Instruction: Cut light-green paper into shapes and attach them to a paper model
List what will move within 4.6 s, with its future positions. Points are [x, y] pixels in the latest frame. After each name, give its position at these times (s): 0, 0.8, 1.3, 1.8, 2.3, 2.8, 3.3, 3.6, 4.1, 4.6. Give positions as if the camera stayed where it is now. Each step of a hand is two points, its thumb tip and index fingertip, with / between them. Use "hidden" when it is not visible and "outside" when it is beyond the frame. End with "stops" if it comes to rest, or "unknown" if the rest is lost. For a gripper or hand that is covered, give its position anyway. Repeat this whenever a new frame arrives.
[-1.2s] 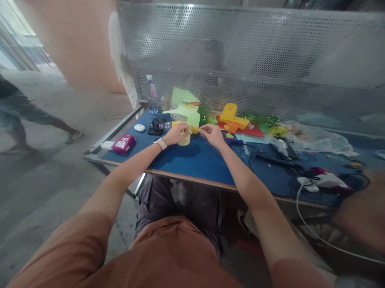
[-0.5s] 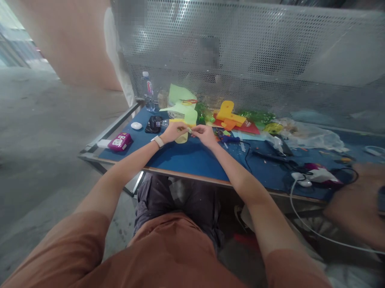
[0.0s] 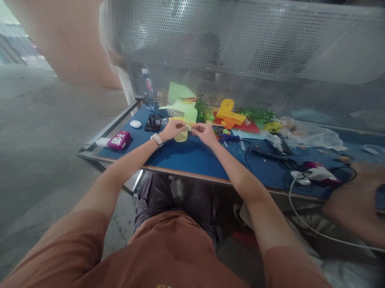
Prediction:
blue glue gun: [228, 138] [228, 138] [228, 138] [225, 136] [224, 126] [220, 119] [224, 120] [218, 122] [209, 127] [204, 129]
small light-green paper piece: [189, 128] [188, 128] [191, 139] stops
left hand: [189, 128]/[186, 130] [190, 128]/[185, 131] [189, 141]/[188, 141] [190, 143]/[189, 144] [186, 142]/[188, 144] [171, 128]/[168, 131] [176, 127]/[173, 123] [177, 128]/[177, 122] [178, 127]/[177, 121] [181, 128]/[180, 128]
right hand: [188, 129]/[190, 129] [187, 131]/[191, 132] [229, 137]/[223, 133] [226, 141]/[223, 134] [222, 132]/[222, 126] [207, 116]/[211, 122] [209, 114]/[209, 123] [208, 118]/[207, 130] [199, 127]/[205, 136] [193, 131]/[204, 138]

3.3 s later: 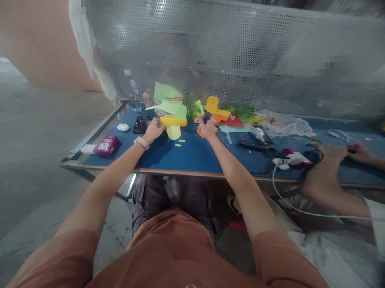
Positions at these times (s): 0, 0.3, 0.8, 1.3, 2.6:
blue glue gun: [208, 118] [203, 119] [196, 125] [192, 127] [192, 129]
left hand: [165, 128]/[163, 124] [166, 128]/[166, 122] [167, 127]/[166, 122] [171, 129]/[170, 128] [172, 130]/[169, 129]
right hand: [196, 112]/[197, 121] [195, 116]/[195, 128] [188, 126]/[195, 134] [183, 130]/[194, 136] [183, 133]/[196, 138]

